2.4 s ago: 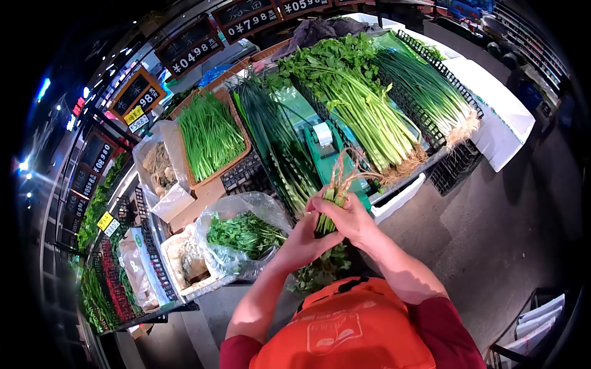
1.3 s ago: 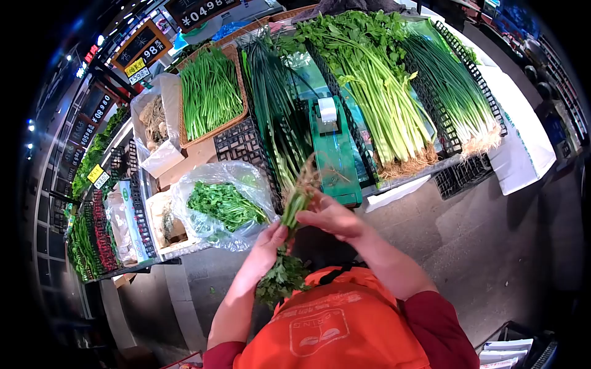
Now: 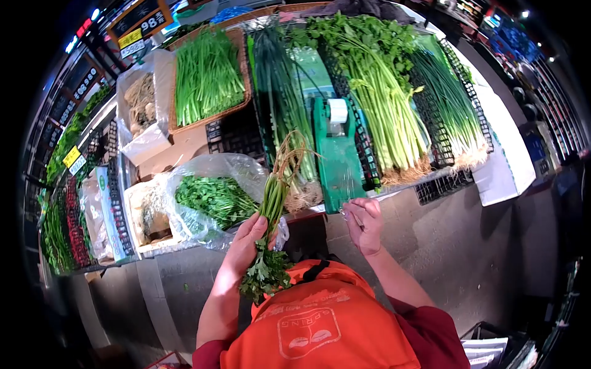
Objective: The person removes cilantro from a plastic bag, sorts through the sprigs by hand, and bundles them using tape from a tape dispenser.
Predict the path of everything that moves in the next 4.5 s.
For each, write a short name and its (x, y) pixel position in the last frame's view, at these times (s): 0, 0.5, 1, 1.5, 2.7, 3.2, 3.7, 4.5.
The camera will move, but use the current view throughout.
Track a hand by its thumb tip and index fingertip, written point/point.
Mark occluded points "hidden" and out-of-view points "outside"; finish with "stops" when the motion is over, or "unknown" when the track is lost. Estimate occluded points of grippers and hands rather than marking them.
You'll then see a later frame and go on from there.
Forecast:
bunch of cilantro: (271, 221) (318, 226) (344, 217) (362, 237) (344, 270) (342, 272) (331, 270) (342, 269)
strip of clear tape: (348, 196) (369, 204) (361, 225) (372, 225) (349, 221) (344, 237) (339, 243) (348, 254)
left hand: (263, 216)/(277, 219) (303, 214)/(313, 218) (346, 212)/(336, 209) (364, 237)/(353, 229) (345, 269)/(341, 266) (343, 271)/(336, 267) (336, 268)/(329, 268) (343, 261)/(345, 257)
right hand: (347, 211)/(348, 206) (371, 222)/(374, 219) (371, 248)/(367, 241) (376, 240)/(379, 234) (349, 221)/(348, 227) (346, 212)/(342, 217) (335, 221)/(333, 227) (355, 259)/(350, 254)

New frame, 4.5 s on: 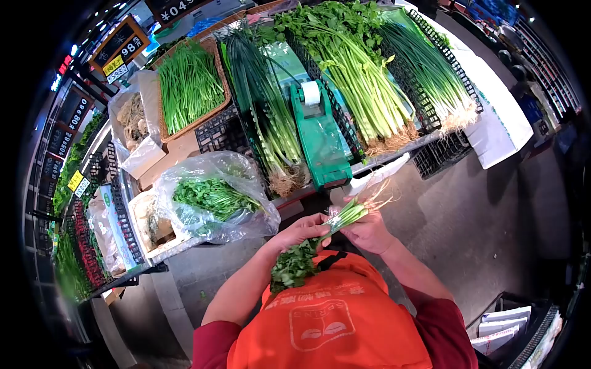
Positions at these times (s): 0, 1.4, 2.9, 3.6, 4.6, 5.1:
bunch of cilantro: (321, 232) (307, 228) (146, 186) stops
bunch of cilantro: hidden hidden hidden hidden (239, 201) (218, 198)
strip of clear tape: (333, 221) (319, 204) hidden hidden hidden hidden
left hand: (328, 228)/(332, 226) (306, 211)/(319, 200) (158, 198)/(158, 198) (192, 231)/(193, 229) (233, 200)/(238, 192) (226, 194)/(235, 191)
right hand: (342, 227)/(335, 221) (352, 215)/(337, 204) (217, 250)/(218, 244) (257, 213)/(258, 200) (261, 211)/(261, 207) (238, 179)/(236, 177)

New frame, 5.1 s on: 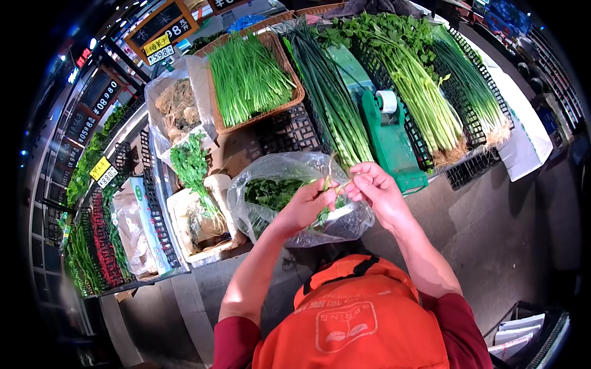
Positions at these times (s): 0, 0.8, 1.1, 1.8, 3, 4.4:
bunch of cilantro: (325, 197) (332, 215) (349, 212) (334, 231) (269, 209) (179, 219)
left hand: (335, 193)/(340, 192) (337, 192)/(347, 184) (354, 200)/(364, 189) (352, 225)/(355, 232) (279, 196)/(279, 197) (118, 216)/(131, 215)
right hand: (358, 178)/(352, 176) (379, 214)/(378, 210) (371, 187)/(365, 181) (342, 213)/(338, 212) (310, 179)/(313, 175) (303, 201)/(306, 198)

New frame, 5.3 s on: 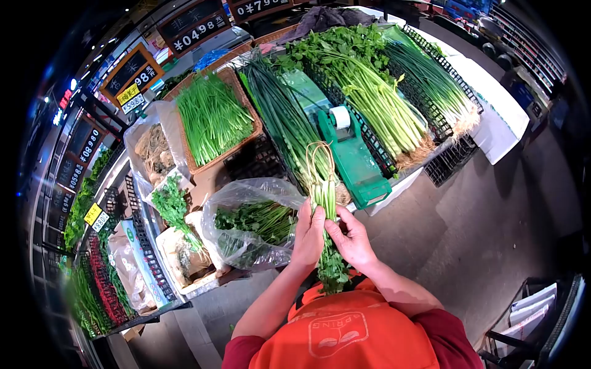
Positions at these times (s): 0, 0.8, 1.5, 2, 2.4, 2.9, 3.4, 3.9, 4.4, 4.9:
bunch of cilantro: (327, 221) (342, 229) (338, 232) (335, 230) (332, 231) (296, 227) (322, 230) (323, 231) (299, 237) (223, 268)
left hand: (318, 208)/(322, 195) (335, 203)/(325, 185) (323, 215)/(327, 209) (325, 218)/(326, 216) (326, 221)/(328, 212) (299, 212)/(298, 209) (318, 214)/(315, 203) (314, 213)/(315, 199) (296, 233)/(306, 229) (216, 263)/(228, 262)
right hand: (327, 225)/(326, 208) (338, 236)/(337, 218) (338, 234)/(336, 225) (335, 229)/(337, 222) (331, 231)/(330, 223) (379, 199)/(375, 196) (326, 228)/(329, 222) (324, 240)/(330, 228) (306, 255)/(308, 241) (288, 204)/(285, 201)

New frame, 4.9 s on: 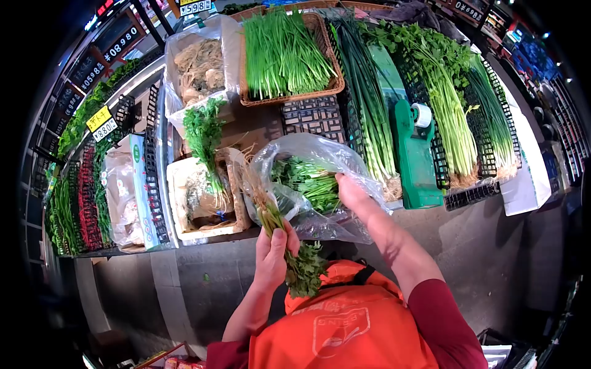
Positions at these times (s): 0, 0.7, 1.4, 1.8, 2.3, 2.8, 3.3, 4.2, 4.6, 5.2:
bunch of cilantro: (283, 236) (322, 221) (452, 235) (451, 242) (438, 246) (436, 256) (432, 251) (416, 228) (409, 230) (436, 207)
left hand: (277, 228)/(289, 229) (325, 215)/(332, 223) (459, 230)/(454, 238) (457, 234)/(455, 241) (448, 243)/(440, 249) (446, 256)/(440, 259) (442, 255)/(433, 254) (419, 225)/(420, 226) (409, 228)/(410, 227) (445, 206)/(431, 212)
right hand: (342, 177)/(339, 172) (356, 201)/(342, 194) (468, 221)/(474, 218) (465, 226)/(466, 218) (476, 220)/(472, 222) (454, 244)/(447, 239) (449, 237)/(451, 233) (445, 190)/(446, 181) (438, 173)/(439, 172) (454, 235)/(456, 231)

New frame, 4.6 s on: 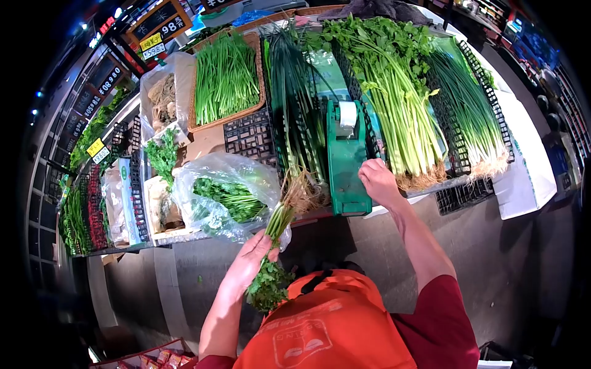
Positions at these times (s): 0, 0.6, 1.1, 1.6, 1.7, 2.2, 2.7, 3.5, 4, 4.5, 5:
bunch of cilantro: (274, 238) (314, 216) (331, 226) (343, 242) (334, 247) (327, 253) (333, 276) (329, 277) (314, 254) (321, 272) (319, 274)
strip of clear tape: hidden (354, 223) (359, 246) (356, 240) (352, 235) (348, 230) (349, 245) (351, 252) (339, 253) (339, 258) (340, 271)
left hand: (269, 236)/(281, 236) (319, 215)/(312, 222) (343, 230)/(334, 226) (350, 250)/(342, 241) (348, 258)/(343, 246) (339, 262)/(348, 250) (344, 280)/(343, 275) (340, 275)/(337, 272) (331, 240)/(328, 248) (330, 264)/(332, 271) (333, 277)/(332, 272)
right hand: (362, 175)/(363, 174) (358, 249)/(357, 244) (360, 278)/(359, 272) (369, 262)/(369, 258) (364, 247)/(368, 245) (351, 245)/(352, 243) (353, 227)/(351, 231) (348, 225)/(347, 229) (342, 278)/(340, 275) (343, 264)/(339, 247) (339, 255)/(338, 251)

